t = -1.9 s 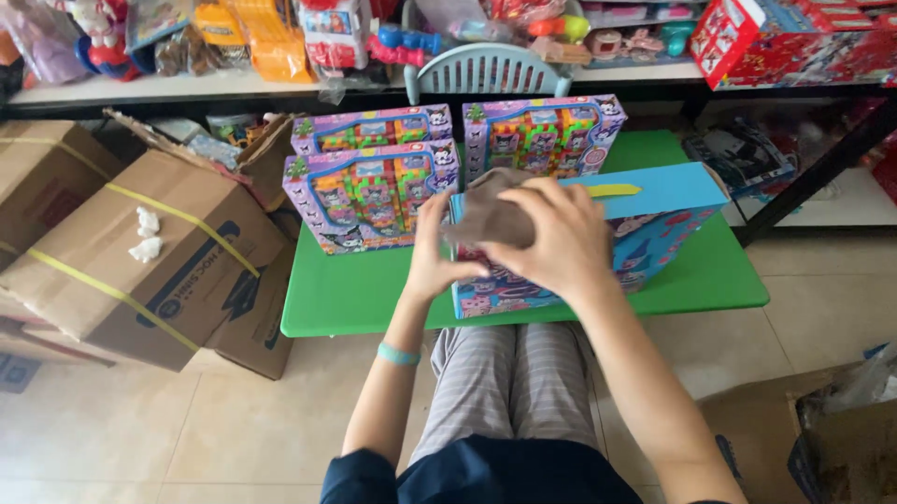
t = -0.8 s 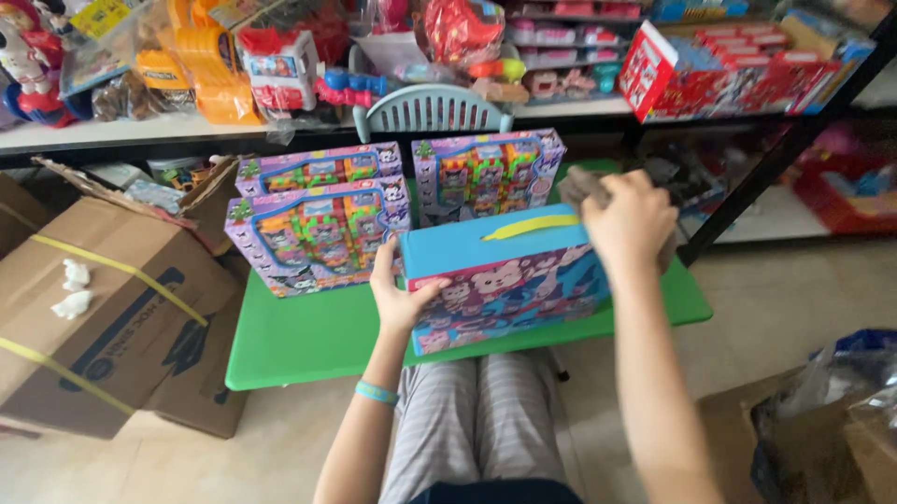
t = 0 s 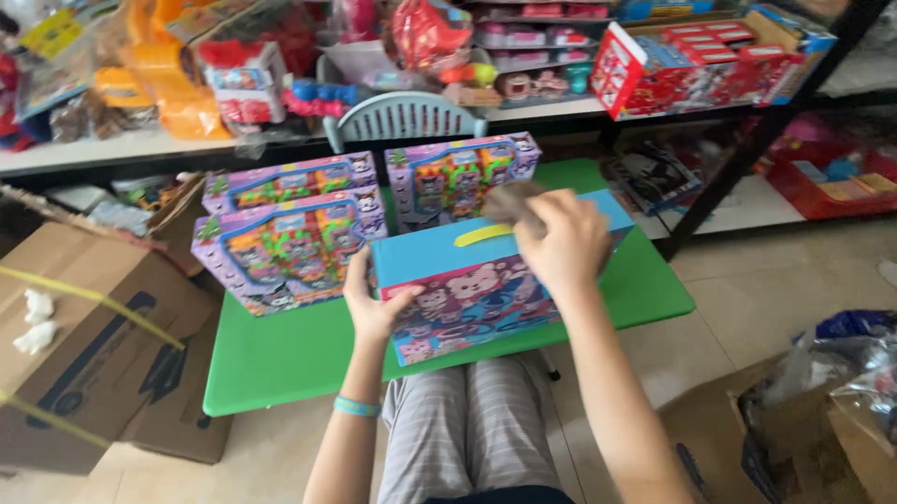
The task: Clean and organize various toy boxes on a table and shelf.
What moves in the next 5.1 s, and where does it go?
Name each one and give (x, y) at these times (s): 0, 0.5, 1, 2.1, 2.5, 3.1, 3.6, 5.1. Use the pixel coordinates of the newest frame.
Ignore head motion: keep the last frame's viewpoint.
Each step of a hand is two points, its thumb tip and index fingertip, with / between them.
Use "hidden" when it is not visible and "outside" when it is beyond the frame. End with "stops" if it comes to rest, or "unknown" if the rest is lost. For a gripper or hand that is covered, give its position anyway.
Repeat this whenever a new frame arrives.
blue toy box with yellow handle: (484, 280) (446, 278) (410, 275) (454, 291) (425, 272) (478, 256) (499, 264) (515, 270)
brown cleaning cloth: (521, 207) (613, 206) (530, 218) (458, 249) (310, 310) (383, 246) (390, 272) (660, 333)
left hand: (423, 286)/(376, 248) (320, 299)/(310, 264) (272, 311)/(271, 268) (394, 294)/(359, 247) (302, 296)/(312, 268) (390, 264)/(366, 236) (398, 282)/(375, 254) (444, 318)/(417, 268)
right hand: (524, 219)/(531, 207) (627, 210)/(631, 192) (541, 205)/(538, 190) (466, 259)/(474, 229) (331, 328)/(313, 262) (423, 286)/(417, 214) (435, 293)/(439, 219) (682, 324)/(695, 304)

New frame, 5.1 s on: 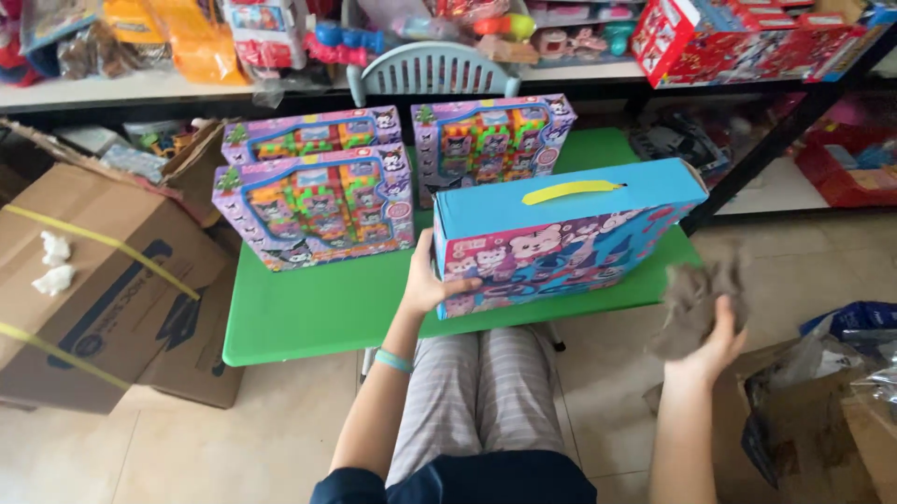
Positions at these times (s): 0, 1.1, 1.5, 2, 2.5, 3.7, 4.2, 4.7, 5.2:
blue toy box with yellow handle: (558, 238) (508, 152) (511, 167) (601, 206) (596, 272) (523, 305) (524, 306) (575, 262) (513, 243)
brown cleaning cloth: (697, 308) (676, 177) (616, 262) (807, 288) (754, 330) (622, 359) (602, 357) (567, 413) (596, 253)
left hand: (481, 283)/(452, 231) (409, 272)/(394, 245) (406, 272)/(380, 240) (443, 266)/(439, 240) (509, 272)/(453, 198) (479, 370)/(505, 247) (477, 367)/(487, 230) (481, 274)/(446, 232) (436, 269)/(384, 217)
right hand: (724, 300)/(736, 280) (699, 188)/(673, 155) (676, 228)/(638, 184) (700, 301)/(685, 272) (668, 347)/(685, 324) (661, 343)/(632, 335) (613, 353)/(587, 332) (584, 359)/(577, 345) (623, 247)/(647, 234)

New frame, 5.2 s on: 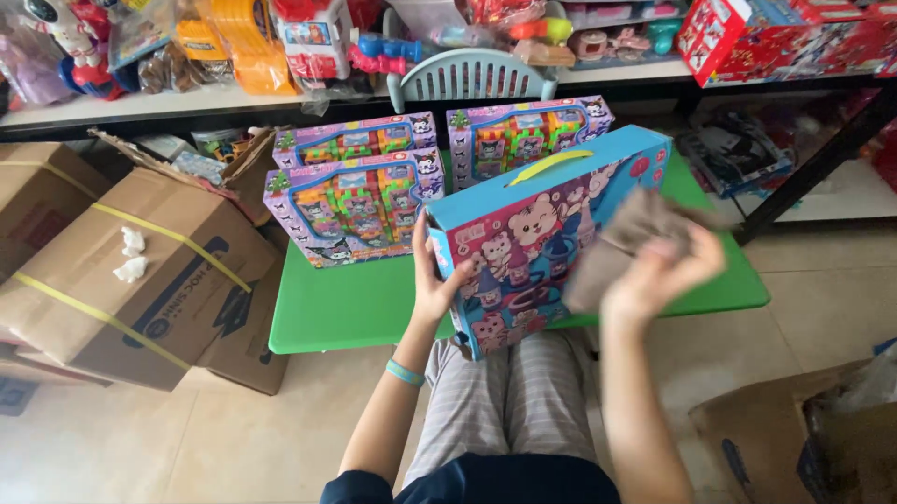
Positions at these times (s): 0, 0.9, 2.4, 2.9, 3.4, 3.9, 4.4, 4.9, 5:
blue toy box with yellow handle: (547, 238) (545, 224) (529, 233) (539, 225) (540, 228) (542, 227) (610, 220) (674, 207) (678, 204)
brown cleaning cloth: (631, 249) (502, 222) (577, 184) (504, 258) (629, 236) (562, 295) (634, 306) (638, 351) (637, 351)
left hand: (471, 263)/(423, 213) (456, 235)/(426, 190) (464, 234)/(428, 197) (468, 238)/(436, 200) (473, 243)/(442, 205) (473, 245)/(440, 206) (565, 292)/(547, 236) (670, 282)/(693, 232) (684, 276)/(702, 230)
right hand: (658, 242)/(685, 230) (485, 241)/(480, 231) (567, 199)/(563, 185) (494, 272)/(489, 256) (611, 241)/(625, 221) (561, 311)/(556, 307) (641, 281)/(661, 267) (626, 299)/(654, 296) (631, 291)/(656, 280)

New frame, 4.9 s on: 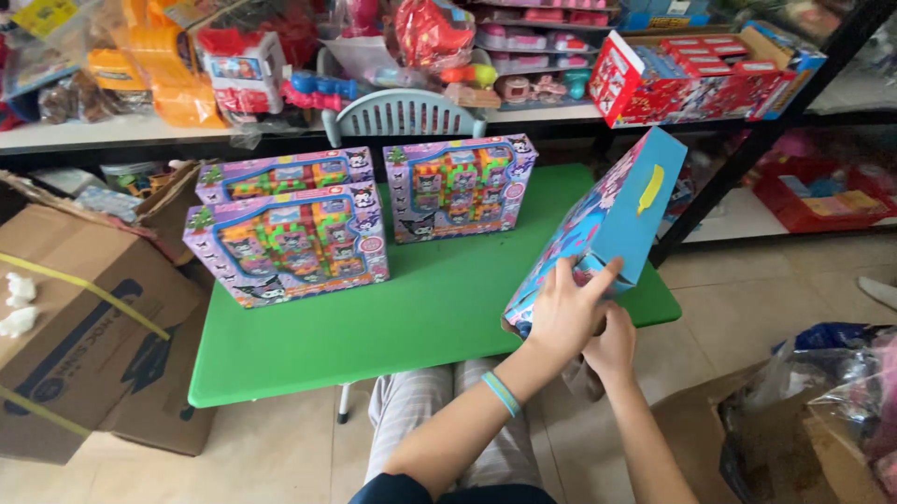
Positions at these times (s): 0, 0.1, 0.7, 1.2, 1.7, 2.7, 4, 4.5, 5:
blue toy box with yellow handle: (603, 235) (605, 232) (601, 174) (615, 180) stops
brown cleaning cloth: (583, 375) (582, 375) (631, 307) (615, 322) (528, 277) (527, 309) (454, 269) (511, 252) (536, 284)
purple building-block toy box: (458, 189) (458, 189) (458, 189) (458, 189) (458, 189) (487, 229) (463, 274) stops
left hand: (603, 308)/(618, 260) (616, 302)/(626, 258) (649, 229)/(634, 195) (635, 305)/(636, 251) (469, 241)/(445, 202) (428, 287)/(401, 265) (392, 279)/(376, 249) stops
right hand: (569, 324)/(593, 319) (572, 316)/(594, 304) (612, 270)/(641, 257) (651, 287)/(669, 288) (550, 223)/(551, 218) (557, 246)/(564, 234) (436, 290)/(430, 280) (490, 268)/(491, 262) (539, 231)/(541, 225)

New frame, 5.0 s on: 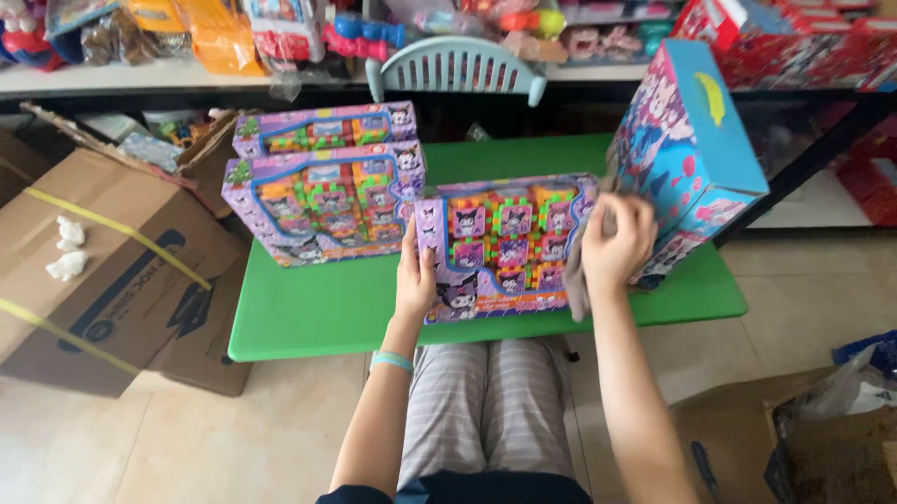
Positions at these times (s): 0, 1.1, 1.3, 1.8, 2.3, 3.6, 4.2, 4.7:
brown cleaning cloth: (582, 266) (511, 224) (501, 260) (556, 282) (457, 292) (556, 288) (511, 229) (571, 233)
left hand: (428, 249)/(412, 220) (414, 248)/(406, 219) (417, 248)/(408, 218) (420, 249)/(405, 218) (420, 255)/(412, 231) (454, 284)/(419, 242) stops
right hand: (590, 209)/(593, 204) (489, 243)/(484, 228) (485, 285)/(472, 273) (537, 289)/(537, 275) (433, 318)/(423, 297) (574, 246)/(582, 235) (481, 207)/(485, 200) (544, 189)/(548, 182)

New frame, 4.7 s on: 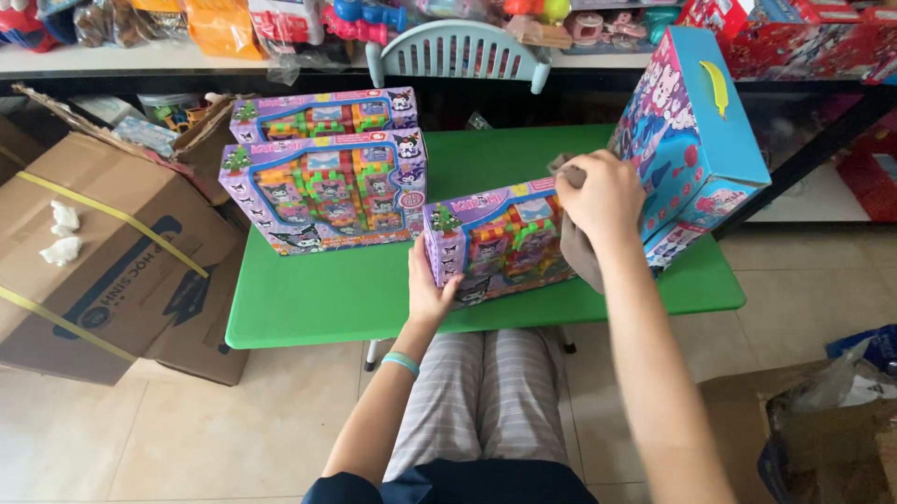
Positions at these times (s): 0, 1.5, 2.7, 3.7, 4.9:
brown cleaning cloth: (577, 224) (574, 327) (565, 314) (545, 225) (531, 241)
purple building-block toy box: (519, 241) (483, 257) (499, 255) (475, 232) (525, 219)
left hand: (463, 272)/(421, 232) (401, 262)/(405, 253) (418, 255)/(405, 233) (475, 300)/(401, 245) (467, 298)/(407, 243)
right hand: (552, 178)/(556, 171) (613, 288)/(611, 278) (603, 268)/(608, 264) (479, 212)/(496, 200) (465, 262)/(463, 250)

